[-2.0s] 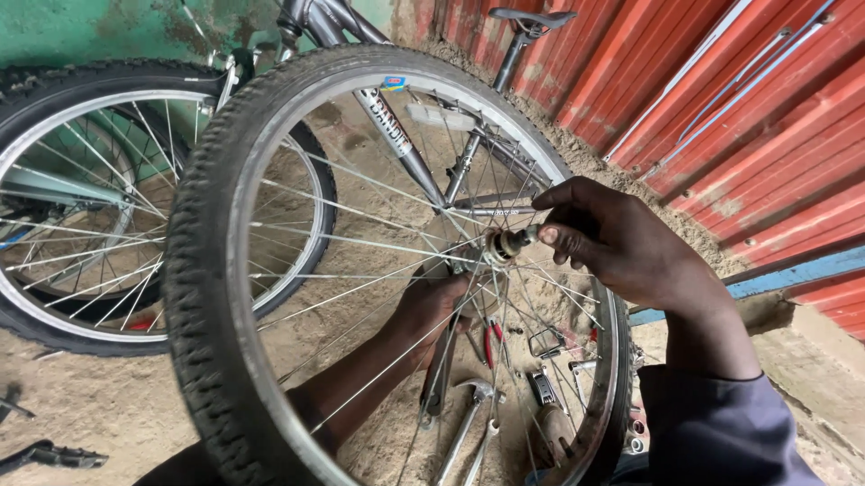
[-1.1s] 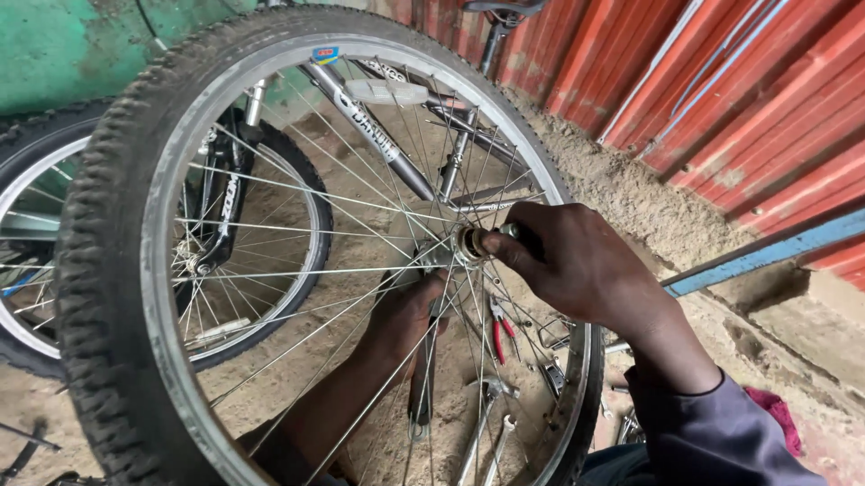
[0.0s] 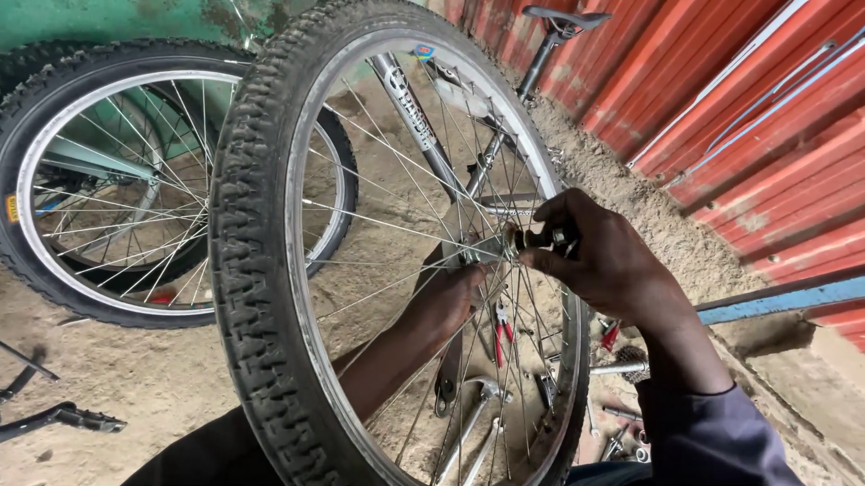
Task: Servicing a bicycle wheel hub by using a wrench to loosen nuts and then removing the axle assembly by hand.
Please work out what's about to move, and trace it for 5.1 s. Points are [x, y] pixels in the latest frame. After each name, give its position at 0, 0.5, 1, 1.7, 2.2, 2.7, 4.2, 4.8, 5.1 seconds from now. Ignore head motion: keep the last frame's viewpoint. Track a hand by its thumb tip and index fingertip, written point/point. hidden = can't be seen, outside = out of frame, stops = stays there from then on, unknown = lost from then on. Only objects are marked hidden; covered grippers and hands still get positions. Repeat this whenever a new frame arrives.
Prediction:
bicycle wheel with dusty knobby tire: [419, 254] [419, 255] [420, 253] [419, 255] [418, 255] [420, 253] [409, 259] stops
right hand: [536, 251]/[539, 229] [544, 255]/[542, 235] [540, 250]/[539, 234] [547, 254]/[536, 234] [542, 245]/[542, 245] [542, 247]/[538, 240] [530, 260]/[532, 234] [536, 243]/[545, 254] [538, 248]/[543, 244]

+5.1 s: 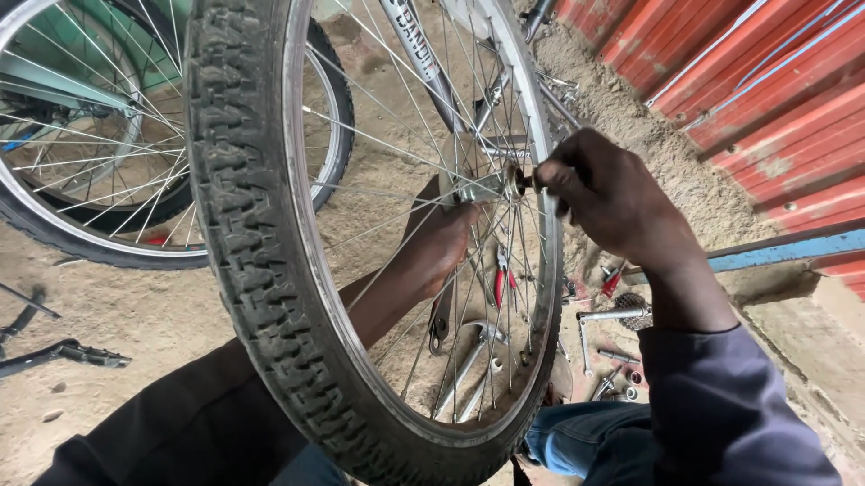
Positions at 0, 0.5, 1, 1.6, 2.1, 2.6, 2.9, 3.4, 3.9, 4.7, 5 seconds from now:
bicycle wheel with dusty knobby tire: [400, 197] [405, 192] [410, 188] [407, 192] [408, 189] [407, 189] [403, 178] [405, 181] stops
metal axle with cone and nuts: [537, 180] [535, 178] [539, 174] [547, 174] [547, 165] [542, 161] [534, 148] [534, 159] stops
large adjustable wrench: [445, 277] [441, 277] [443, 275] [443, 278] [445, 271] [448, 267] [443, 253] [439, 258] stops
left hand: [470, 221]/[471, 229] [469, 221]/[469, 221] [470, 221]/[467, 218] [474, 201]/[487, 200] [470, 220]/[466, 212] [472, 211]/[470, 209] [465, 204]/[462, 197] [464, 211]/[459, 208] stops
right hand: [547, 179]/[552, 175] [543, 169]/[547, 179] [547, 178]/[549, 173] [544, 182]/[546, 164] [537, 184]/[542, 157] [542, 161]/[548, 155] [530, 165]/[536, 139] [530, 168]/[536, 144] [533, 158]/[551, 152] [536, 157]/[551, 154] [533, 183]/[539, 153]

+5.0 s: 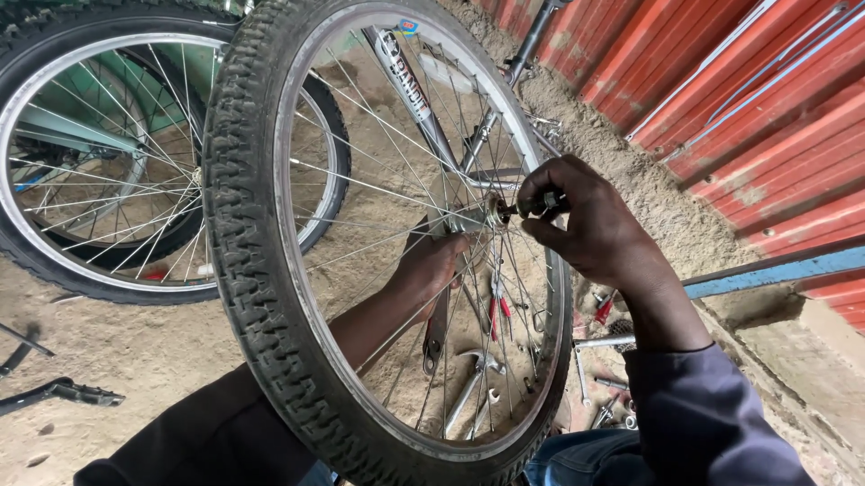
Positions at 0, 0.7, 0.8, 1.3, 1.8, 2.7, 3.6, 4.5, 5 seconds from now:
metal axle with cone and nuts: [527, 207] [527, 207] [527, 207] [526, 213] [530, 207] [542, 215] stops
right hand: [526, 223]/[530, 197] [535, 213]/[530, 199] [524, 215]/[531, 192] [530, 204]/[544, 202] [555, 179]/[556, 209] [534, 225]/[551, 208] [549, 216]/[555, 217] [547, 223]/[548, 207] [544, 211]/[551, 215]

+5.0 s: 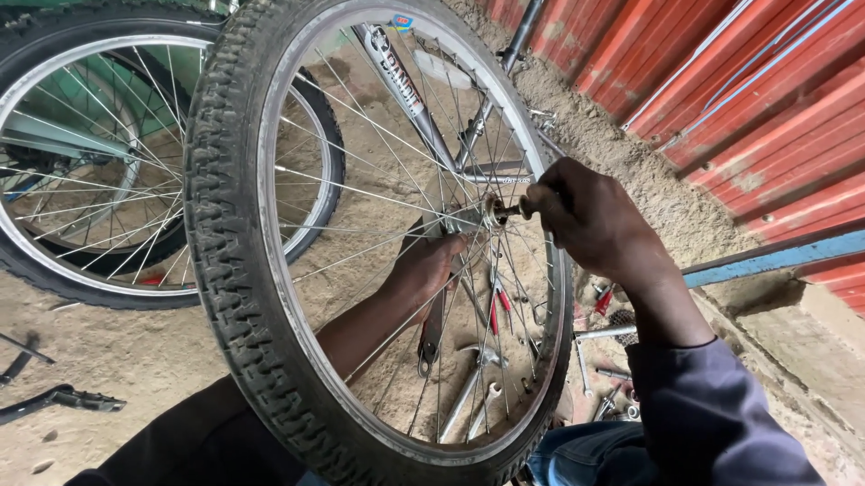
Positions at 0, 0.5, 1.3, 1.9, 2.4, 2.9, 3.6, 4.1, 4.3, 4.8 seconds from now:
right hand: [528, 202]/[535, 206] [533, 215]/[531, 198] [533, 216]/[536, 196] [537, 207]/[537, 200] [531, 215]/[541, 197] [536, 203]/[547, 201] [531, 215]/[543, 201] [538, 203]/[544, 203] [527, 213]/[539, 188] [531, 201]/[548, 192]

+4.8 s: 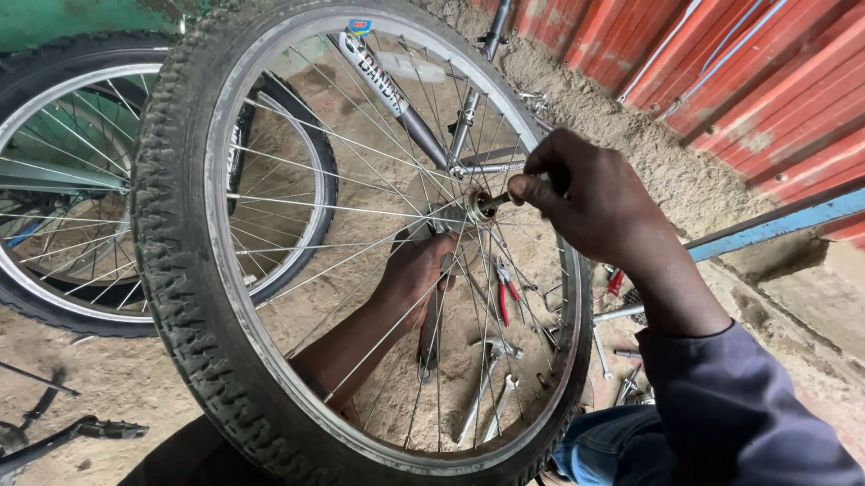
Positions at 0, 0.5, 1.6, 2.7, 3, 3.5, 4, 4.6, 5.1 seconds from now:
right hand: [513, 190]/[530, 178] [518, 195]/[531, 193] [517, 203]/[531, 189] [516, 207]/[523, 185] [522, 205]/[518, 190] [511, 201]/[521, 186] [521, 201]/[522, 189] [517, 196]/[535, 181] [528, 197]/[532, 188]

